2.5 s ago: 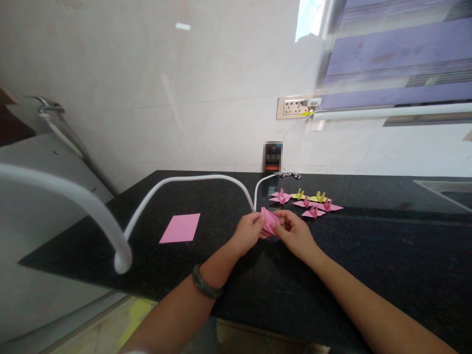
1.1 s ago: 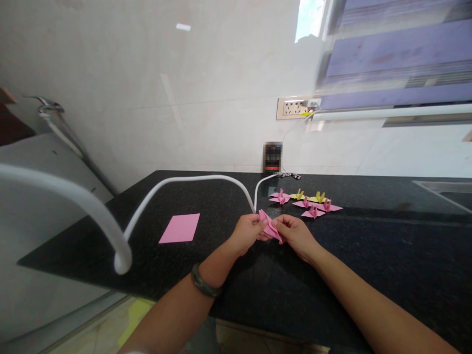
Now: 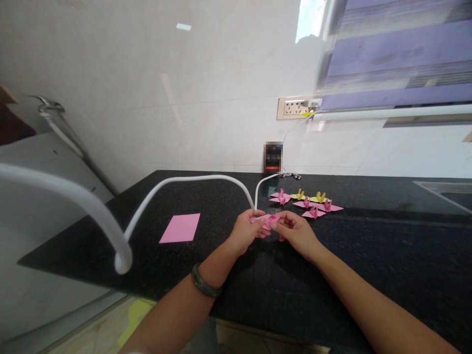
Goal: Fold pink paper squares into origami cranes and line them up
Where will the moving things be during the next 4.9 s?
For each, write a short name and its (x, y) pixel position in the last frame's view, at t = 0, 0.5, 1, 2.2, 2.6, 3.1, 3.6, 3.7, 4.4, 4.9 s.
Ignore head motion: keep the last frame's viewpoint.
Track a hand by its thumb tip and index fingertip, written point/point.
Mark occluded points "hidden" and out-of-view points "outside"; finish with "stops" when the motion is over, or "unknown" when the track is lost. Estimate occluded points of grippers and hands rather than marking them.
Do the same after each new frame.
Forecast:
partly folded pink paper crane: (268, 223) (272, 227) (273, 226) (277, 228) (274, 231) (272, 234) (273, 237) stops
left hand: (268, 217)/(267, 217) (275, 226)/(274, 226) (275, 225)/(274, 224) (272, 221)/(272, 221) (271, 220)/(273, 222) (272, 222)/(273, 224) (273, 225)/(273, 228) (272, 225)/(272, 227) (272, 229)/(273, 231) (271, 227)/(272, 232)
right hand: (274, 225)/(273, 220) (279, 222)/(277, 221) (282, 219)/(277, 216) (279, 219)/(274, 217) (278, 220)/(272, 220) stops

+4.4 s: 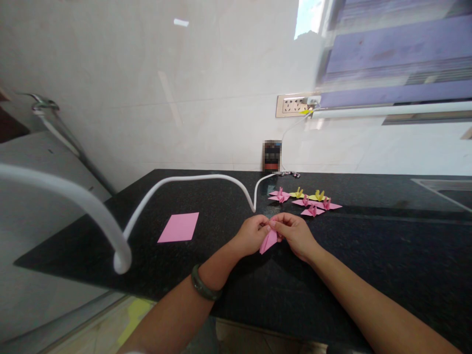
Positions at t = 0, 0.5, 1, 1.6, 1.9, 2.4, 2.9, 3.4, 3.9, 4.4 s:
partly folded pink paper crane: (269, 238) (269, 237) (272, 239) (271, 238) (272, 237) (267, 227) (267, 223) (267, 219) (271, 213) (265, 217)
left hand: (271, 228)/(272, 230) (270, 225)/(271, 230) (271, 227)/(272, 231) (273, 228)/(272, 231) (273, 228)/(272, 232) (268, 220)/(265, 221) (268, 219)/(267, 218) (264, 214)/(264, 213) (262, 210)/(270, 219) (261, 214)/(267, 216)

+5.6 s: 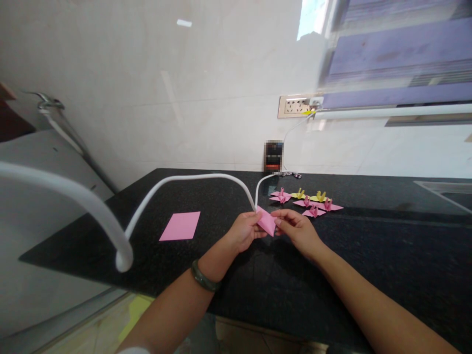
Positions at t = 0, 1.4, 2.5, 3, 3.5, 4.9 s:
partly folded pink paper crane: (266, 221) (267, 221) (267, 220) (267, 221) (266, 220) (275, 227)
left hand: (263, 213)/(268, 218) (263, 214)/(270, 218) (267, 216)/(272, 222) (266, 216)/(272, 221) (267, 215)/(271, 221) (268, 215)/(278, 226)
right hand: (278, 221)/(272, 216) (277, 224)/(274, 215) (275, 229)/(270, 228) (275, 229)/(270, 231) (274, 231)/(271, 232) (278, 220)/(278, 224)

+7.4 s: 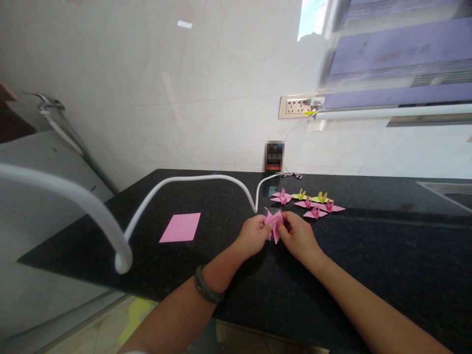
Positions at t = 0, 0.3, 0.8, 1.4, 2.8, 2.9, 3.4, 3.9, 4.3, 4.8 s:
partly folded pink paper crane: (274, 224) (272, 221) (272, 223) (270, 224) (273, 228) (273, 229) (274, 232) (275, 232) (277, 234) (268, 226)
left hand: (274, 224)/(274, 228) (272, 219)/(274, 224) (271, 218)/(275, 227) (271, 219)/(271, 220) (275, 229)/(273, 236) (275, 229)/(273, 238) (278, 231)/(276, 234) (280, 232)/(280, 230) (278, 228)/(281, 227) (270, 220)/(273, 221)
right hand: (282, 223)/(277, 220) (284, 218)/(278, 216) (279, 220)/(278, 225) (278, 221)/(276, 224) (282, 224)/(278, 224) (283, 223)/(278, 224) (287, 214)/(282, 221) (279, 221)/(278, 223) (277, 222)/(280, 223) (275, 225)/(277, 230)

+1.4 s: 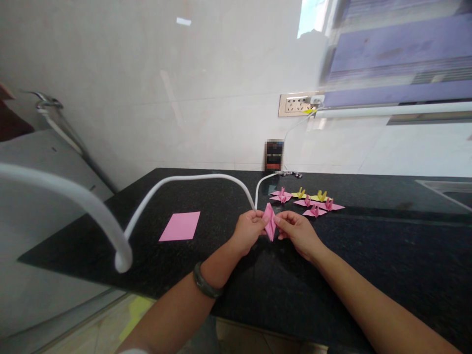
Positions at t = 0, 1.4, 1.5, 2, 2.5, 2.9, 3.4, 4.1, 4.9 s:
partly folded pink paper crane: (270, 222) (273, 226) (273, 227) (274, 230) (274, 230) (276, 233) (267, 224) stops
left hand: (270, 218)/(270, 219) (275, 227)/(273, 234) (275, 228)/(273, 236) (277, 229)/(276, 232) (279, 230)/(280, 228) (278, 227)/(280, 226) (270, 219)/(272, 220) (270, 221)/(261, 201) (266, 222)/(272, 218)
right hand: (278, 219)/(276, 223) (281, 222)/(277, 222) (283, 222)/(278, 223) (286, 212)/(281, 219) (279, 219)/(278, 221) (277, 221)/(280, 222) (275, 223)/(276, 229) (277, 220)/(275, 226) (276, 226)/(267, 221)

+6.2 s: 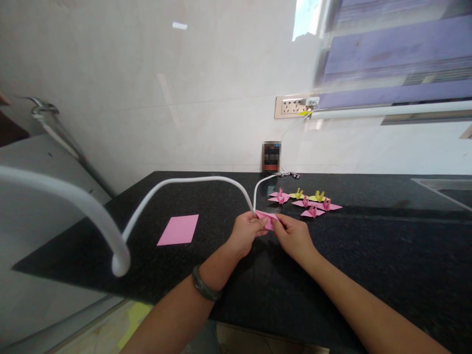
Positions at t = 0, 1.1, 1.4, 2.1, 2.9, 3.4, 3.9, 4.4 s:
left hand: (268, 219)/(267, 215) (267, 219)/(270, 220) (262, 213)/(265, 214) (262, 213)/(267, 219) (256, 209)/(261, 212) (261, 214)/(264, 221) (266, 217)/(268, 221) (270, 222)/(271, 222)
right hand: (276, 221)/(269, 219) (269, 227)/(273, 237) (271, 226)/(274, 236) (267, 231)/(268, 240) (267, 233)/(267, 243) (274, 221)/(271, 230) (276, 221)/(272, 225) (276, 222)/(275, 223)

